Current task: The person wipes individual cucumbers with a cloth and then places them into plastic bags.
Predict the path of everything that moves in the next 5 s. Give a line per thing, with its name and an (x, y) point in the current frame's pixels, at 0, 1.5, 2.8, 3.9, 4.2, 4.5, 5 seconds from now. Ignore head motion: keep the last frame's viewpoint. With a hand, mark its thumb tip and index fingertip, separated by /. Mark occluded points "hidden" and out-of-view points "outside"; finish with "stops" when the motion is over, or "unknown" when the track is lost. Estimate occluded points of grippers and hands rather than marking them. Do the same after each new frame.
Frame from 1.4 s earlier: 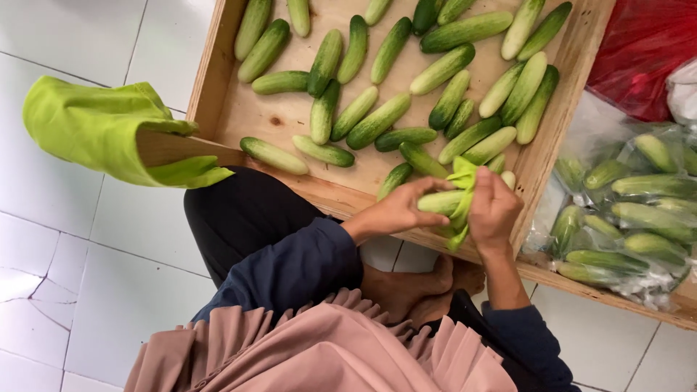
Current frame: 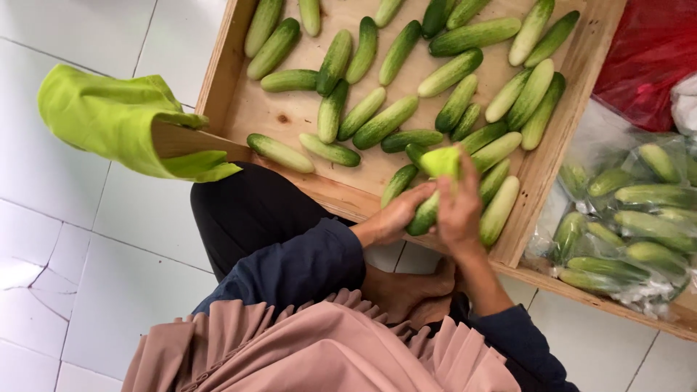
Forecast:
small lime-green cloth: (441, 163) (449, 179) (484, 224) (474, 228) stops
pale-tipped green cucumber: (428, 211) (437, 205) (476, 208) (581, 265) (579, 266) (582, 267) (599, 272)
clear plastic bag: hidden hidden hidden (565, 202) (565, 202) (565, 201) (591, 240)
left hand: (434, 191)/(445, 188) (447, 218)/(452, 194) (489, 198)/(472, 183) (547, 241)/(541, 226) (546, 233)/(543, 218) (547, 229)/(542, 219) (571, 259)/(565, 253)
right hand: (438, 174)/(454, 149) (447, 194)/(449, 184) (504, 224)/(516, 212) (579, 272)/(593, 263) (578, 273)/(591, 264) (579, 276)/(594, 266) (607, 282)/(625, 268)

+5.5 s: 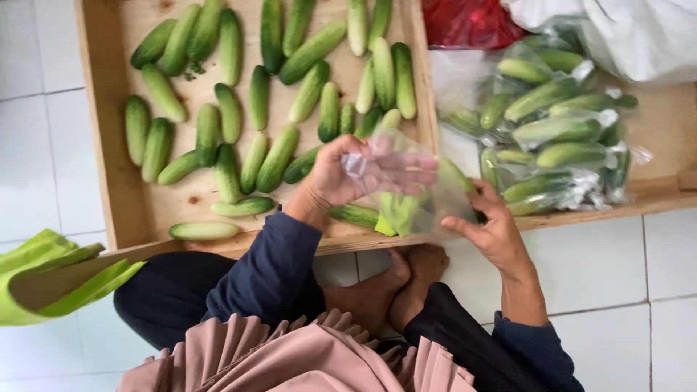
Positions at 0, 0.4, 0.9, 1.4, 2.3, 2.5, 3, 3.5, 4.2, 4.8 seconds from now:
pale-tipped green cucumber: (457, 185) (406, 174) (385, 186) (380, 170) (379, 205) (378, 205) (382, 202) (385, 204) (389, 212) (380, 202)
clear plastic bag: (412, 183) (328, 136) (325, 166) (327, 172) (328, 168) (331, 170) (329, 178) (332, 182) (355, 183) (360, 179)
left hand: (369, 148)/(373, 164) (260, 148)/(329, 132) (322, 155)/(325, 161) (362, 180)/(367, 182) (351, 173)/(353, 178) (356, 177)/(365, 181) (388, 199)/(400, 205) (377, 187)/(401, 190) stops
right hand: (442, 223)/(452, 202) (394, 197)/(405, 196) (380, 177)/(373, 192) (373, 187)/(380, 189) (378, 220)/(385, 190) (381, 215)/(384, 181) (386, 210)/(382, 179) (378, 209)/(374, 194) (374, 218)/(383, 200) (371, 222)/(369, 197)

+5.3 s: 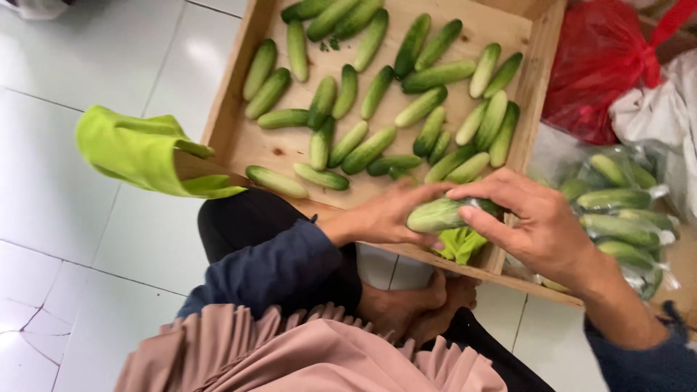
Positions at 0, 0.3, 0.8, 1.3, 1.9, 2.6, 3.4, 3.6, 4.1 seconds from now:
pale-tipped green cucumber: (449, 215) (426, 192) (414, 182) (414, 182) (404, 214) (392, 242) (390, 242) (383, 246) (384, 248)
clear plastic bag: (446, 216) (425, 216) (425, 204) (429, 184) (427, 190) (414, 214) (421, 211) (417, 218) (420, 222)
left hand: (438, 248)/(458, 189) (433, 225)/(438, 198) (430, 189)/(428, 199) (428, 198)/(429, 183) (425, 195)/(428, 199) (438, 241)/(442, 241) (433, 222)/(429, 238) (427, 223)/(414, 241) (429, 228)/(418, 247)
right hand: (465, 213)/(452, 194) (427, 172)/(427, 170) (396, 112)/(397, 113) (409, 168)/(408, 141) (446, 126)/(425, 136) (436, 121)/(419, 144) (462, 161)/(461, 159) (484, 155)/(480, 145) (477, 141)/(477, 141)

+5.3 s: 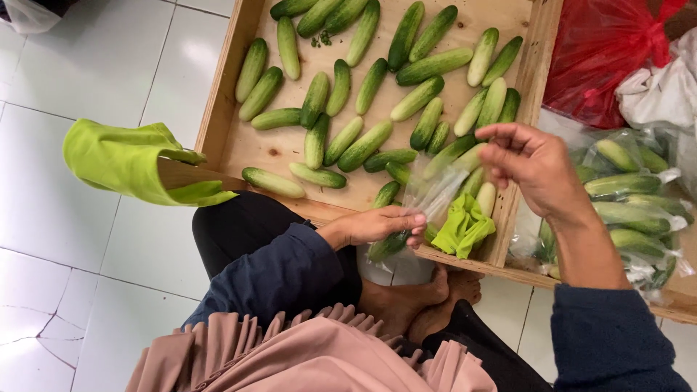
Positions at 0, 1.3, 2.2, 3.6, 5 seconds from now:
pale-tipped green cucumber: (390, 244) (396, 222) (391, 228) hidden (389, 217)
clear plastic bag: (414, 215) (423, 192) (421, 200) hidden (406, 196)
left hand: (425, 218)/(415, 234) (418, 199)/(418, 220) (423, 194)/(432, 213) (412, 191)/(405, 203) (407, 187)/(407, 182)
right hand: (481, 152)/(479, 136) (414, 192)/(410, 188) (450, 155)/(449, 157) (416, 196)/(399, 169) (407, 200)/(407, 185)

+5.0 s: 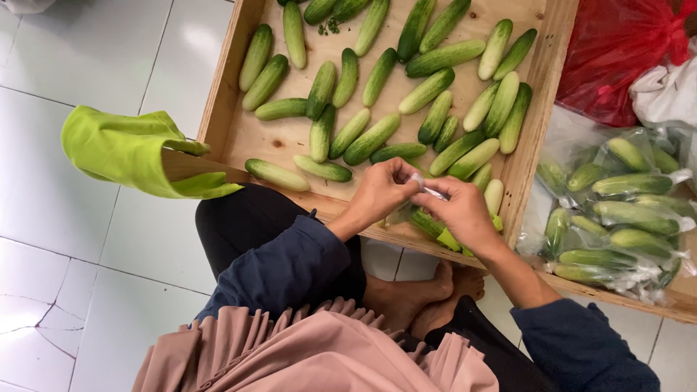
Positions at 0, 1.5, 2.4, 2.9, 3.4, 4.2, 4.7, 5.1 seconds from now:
pale-tipped green cucumber: (399, 213) hidden hidden hidden hidden (450, 196) (545, 200) (602, 260)
clear plastic bag: (416, 192) (417, 187) (427, 187) (426, 188) (430, 188) (451, 191) (554, 197) (616, 262)
left hand: (418, 183)/(418, 178) (417, 184)/(418, 181) (426, 189)/(428, 179) (421, 187)/(429, 175) (428, 183)/(431, 178) (445, 181)/(443, 180) (548, 183)/(549, 180) (567, 238)/(577, 238)
right hand: (417, 197)/(418, 180) (429, 193)/(435, 156) (430, 185)/(434, 180) (432, 182)/(435, 178) (431, 183)/(435, 178) (440, 202)/(455, 168) (535, 204)/(576, 176) (631, 263)/(673, 249)

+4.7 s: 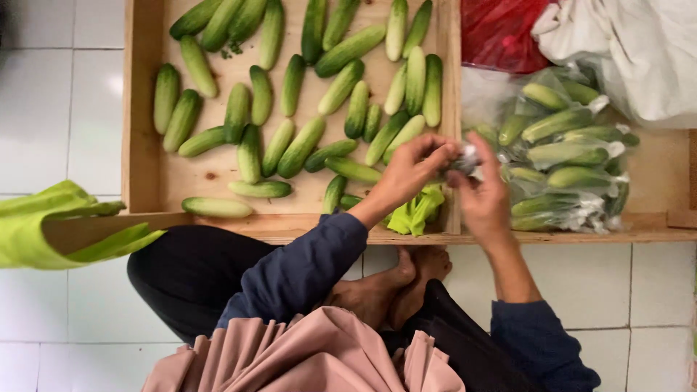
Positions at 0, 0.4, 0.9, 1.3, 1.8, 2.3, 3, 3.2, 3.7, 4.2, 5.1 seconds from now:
small lime-green cloth: (416, 211) (416, 211) (416, 211) (416, 211) (406, 201) (429, 196) (492, 200) (433, 196) (390, 198) (349, 194) (351, 139)
pale-tipped green cucumber: (457, 166) (537, 206) (539, 221) (517, 220) stops
clear plastic bag: (463, 161) (549, 205) (548, 219) (523, 219) stops
short green cucumber: (371, 123) (371, 123) (371, 123) (371, 123) (371, 123) (371, 123) (366, 138) (364, 144) (358, 160) (357, 163) (354, 170)
left hand: (455, 149)/(458, 145) (501, 194)/(511, 191) (502, 232)/(509, 214) (475, 206)/(486, 197) (380, 168)/(388, 162) (372, 150)/(379, 143) (378, 117)/(372, 115) (378, 118)/(379, 117) (347, 132)/(371, 138) (327, 151)/(360, 165) (346, 116)/(377, 126)
right hand: (450, 172)/(475, 135) (564, 202)/(597, 178) (524, 215)/(573, 195) (523, 195)/(542, 179) (398, 227)/(400, 214) (466, 191)/(460, 194) (514, 208)/(526, 168) (449, 218)/(452, 201) (388, 194)/(387, 187) (344, 181)/(349, 142) (355, 101)/(368, 71)

